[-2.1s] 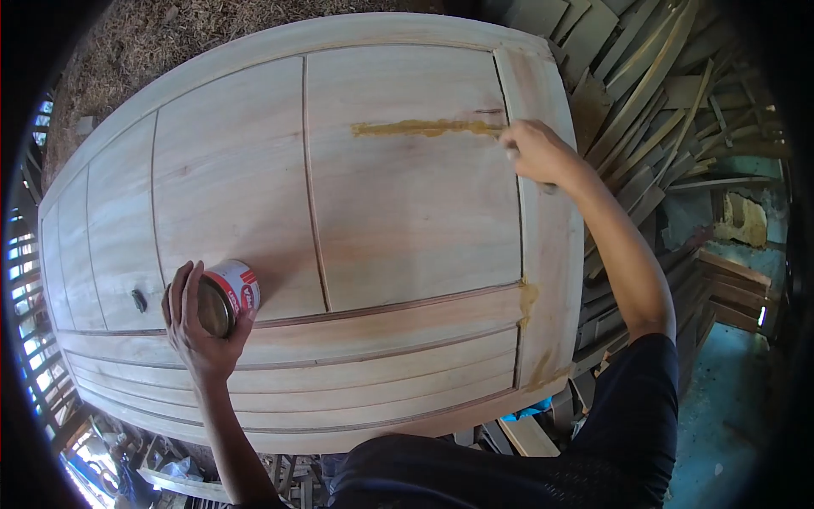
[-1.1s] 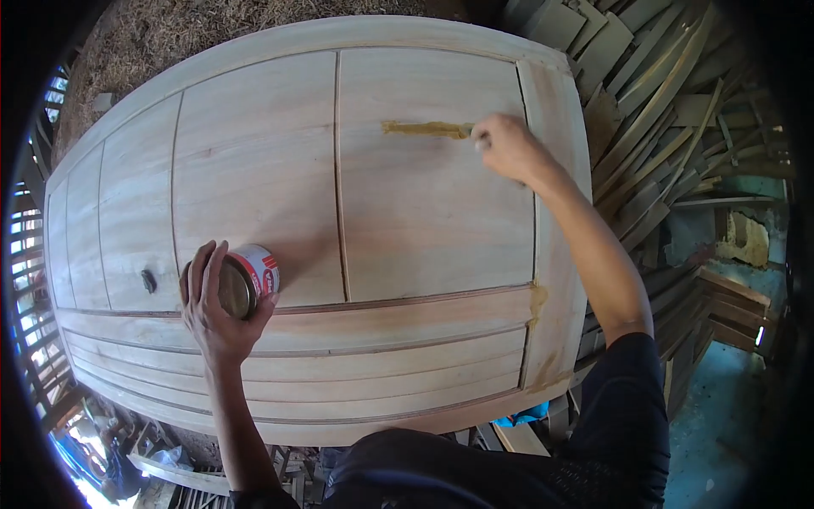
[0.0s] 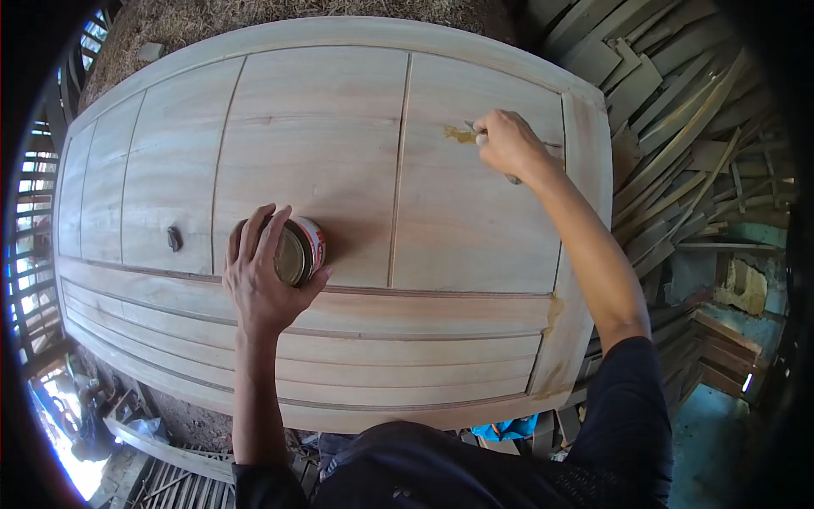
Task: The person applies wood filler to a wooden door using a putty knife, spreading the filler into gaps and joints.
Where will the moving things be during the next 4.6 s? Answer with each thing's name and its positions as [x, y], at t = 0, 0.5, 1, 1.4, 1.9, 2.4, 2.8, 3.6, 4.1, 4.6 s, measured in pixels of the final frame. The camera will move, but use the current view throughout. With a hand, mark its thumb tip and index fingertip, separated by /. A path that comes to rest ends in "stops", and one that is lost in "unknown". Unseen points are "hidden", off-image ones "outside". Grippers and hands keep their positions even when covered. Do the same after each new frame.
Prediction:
putty knife: [481, 137] [465, 148] [454, 163] [433, 146] [437, 141] [425, 132] [420, 153] [418, 132] [438, 161] [446, 125]
right hand: [478, 150]/[473, 144] [472, 162]/[465, 160] [450, 153]/[448, 147] [444, 149]/[433, 142] [441, 140]/[433, 134] [442, 138]/[432, 134] [431, 157]/[422, 147] [425, 139]/[422, 134] [441, 162]/[432, 154] [459, 130]/[447, 123]

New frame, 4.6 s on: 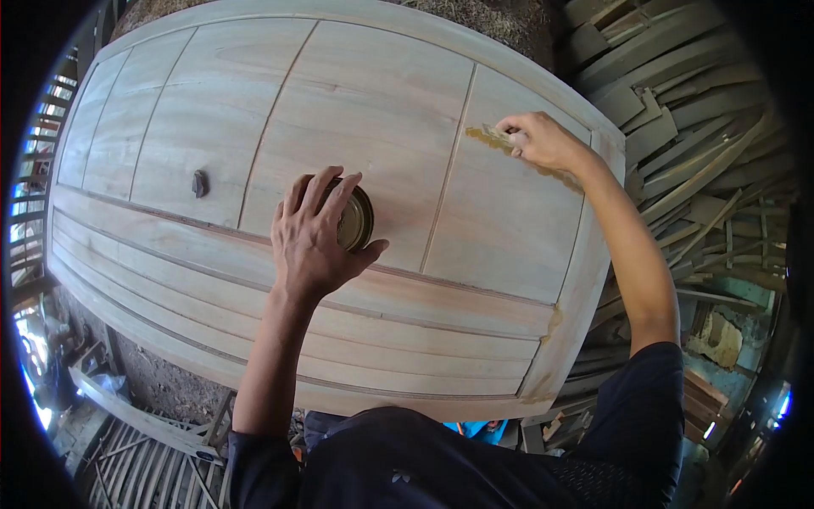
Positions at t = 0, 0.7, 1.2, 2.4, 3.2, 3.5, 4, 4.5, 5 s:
round metal can lid: [347, 218] [347, 217] [347, 217] [348, 221] [249, 258] [244, 348] [233, 353] [240, 346] [247, 354]
putty knife: [506, 137] [495, 123] [484, 168] [498, 368] [355, 267] [335, 230] [345, 235] [344, 240] [352, 245]
left hand: [371, 244]/[356, 176] [372, 242]/[358, 179] [372, 241]/[359, 179] [360, 255]/[364, 182] [210, 274]/[231, 233] [221, 374]/[231, 323] [217, 387]/[219, 323] [225, 388]/[228, 319] [236, 392]/[233, 329]
right hand: [518, 145]/[506, 136] [497, 135]/[492, 131] [486, 156]/[482, 150] [492, 366]/[496, 342] [376, 273]/[372, 256] [353, 225]/[354, 225] [364, 233]/[372, 243] [367, 261]/[359, 240] [386, 251]/[366, 244]

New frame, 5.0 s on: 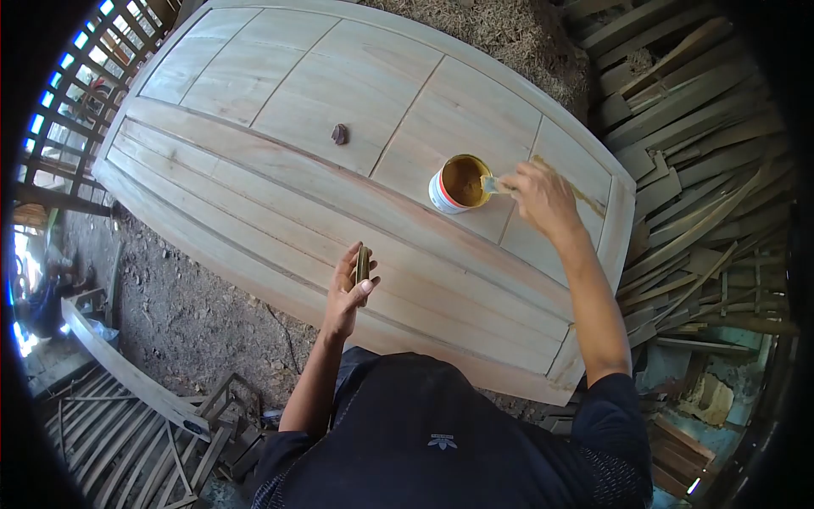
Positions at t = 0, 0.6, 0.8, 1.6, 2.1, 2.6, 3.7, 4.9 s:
round metal can lid: [362, 270] [429, 222] [476, 183] [468, 183] stops
putty knife: [499, 186] [512, 203] [527, 203] [466, 110] [467, 105] stops
left hand: [368, 283]/[360, 244] [462, 247]/[427, 189] [492, 214]/[481, 155] [367, 246]/[332, 198] [245, 273]/[250, 277] stops
right hand: [519, 191]/[506, 187] [517, 207]/[512, 197] [535, 204]/[520, 201] [480, 119]/[472, 109] [470, 104]/[466, 102] [476, 109]/[464, 104] stops

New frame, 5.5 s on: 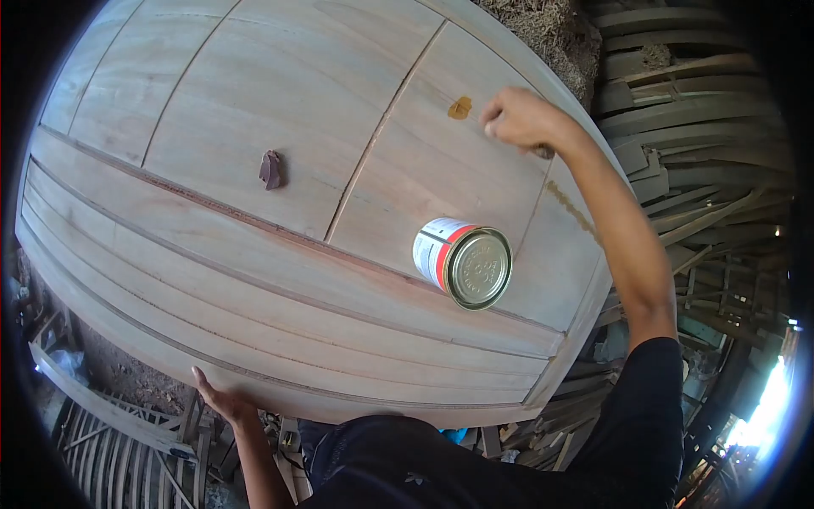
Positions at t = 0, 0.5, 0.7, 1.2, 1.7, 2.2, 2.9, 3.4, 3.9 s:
red and white filler can: [444, 256] [444, 256] [444, 256] [444, 256] [444, 256] [444, 256] [464, 261] [316, 112] [262, 107]
round metal can lid: [480, 267] [480, 267] [480, 267] [480, 267] [480, 267] [480, 267] [484, 267] [316, 91] [252, 67]
putty knife: [496, 131] [470, 108] [511, 129] [469, 114] [512, 126] [474, 125] [558, 284] [499, 214] [489, 242]
left hand: [193, 373]/[201, 356] [195, 373]/[202, 359] [195, 373]/[202, 357] [196, 373]/[204, 357] [196, 376]/[202, 360] [195, 369]/[196, 357] [482, 303]/[517, 243] [347, 118]/[340, 41] [292, 89]/[249, 22]
right hand: [491, 133]/[484, 134] [488, 131]/[478, 114] [512, 139]/[503, 125] [472, 120]/[468, 115] [517, 138]/[508, 130] [477, 127]/[472, 119] [555, 287]/[548, 271] [518, 240]/[503, 219] [503, 243]/[493, 234]

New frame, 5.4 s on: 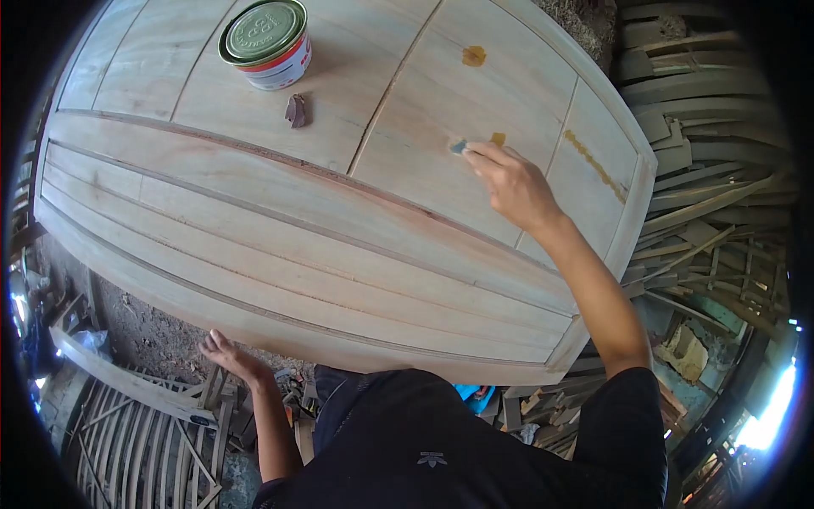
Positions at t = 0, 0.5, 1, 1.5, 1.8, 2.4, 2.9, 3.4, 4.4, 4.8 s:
putty knife: [467, 150] [456, 178] [454, 144] [485, 161] [458, 169] [463, 150] [559, 153] [556, 141] [559, 158] [577, 167]
left hand: [213, 332]/[199, 342] [225, 317]/[223, 312] [227, 317]/[226, 309] [226, 315]/[225, 308] [225, 314]/[223, 307] [227, 314]/[225, 308] [228, 313]/[232, 304] [232, 309]/[235, 305] [227, 314]/[236, 303] [222, 317]/[231, 304]
right hand: [489, 173]/[475, 161] [464, 184]/[457, 174] [459, 168]/[455, 159] [494, 165]/[488, 160] [469, 179]/[466, 176] [472, 164]/[469, 161] [568, 173]/[561, 155] [561, 151]/[554, 139] [563, 169]/[558, 160] [579, 184]/[571, 179]

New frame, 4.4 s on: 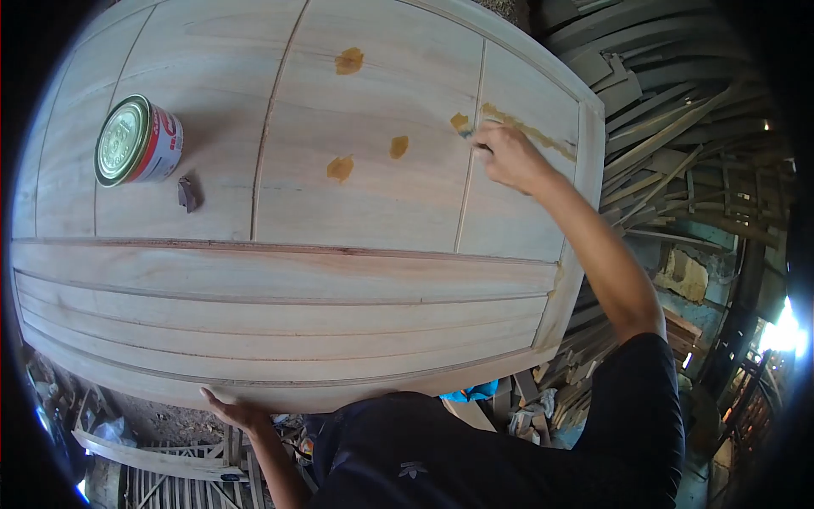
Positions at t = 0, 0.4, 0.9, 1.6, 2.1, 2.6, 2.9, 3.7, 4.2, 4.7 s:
putty knife: [477, 141] [500, 145] [499, 94] [479, 115] [495, 93] [498, 115] [498, 181] [501, 437] [492, 442] [488, 443]
left hand: [202, 392]/[210, 376] [200, 394]/[207, 377] [203, 393]/[211, 377] [201, 393]/[211, 375] [202, 393]/[210, 377] [201, 393]/[206, 380] [205, 393]/[205, 377] [260, 413]/[255, 380] [397, 443]/[387, 412] [349, 450]/[347, 425]
right hand: [484, 152]/[476, 143] [506, 164]/[497, 160] [498, 113]/[492, 104] [485, 115]/[478, 108] [491, 119]/[484, 114] [500, 115]/[495, 119] [490, 192]/[480, 182] [504, 435]/[502, 421] [497, 443]/[494, 433] [491, 444]/[485, 435]

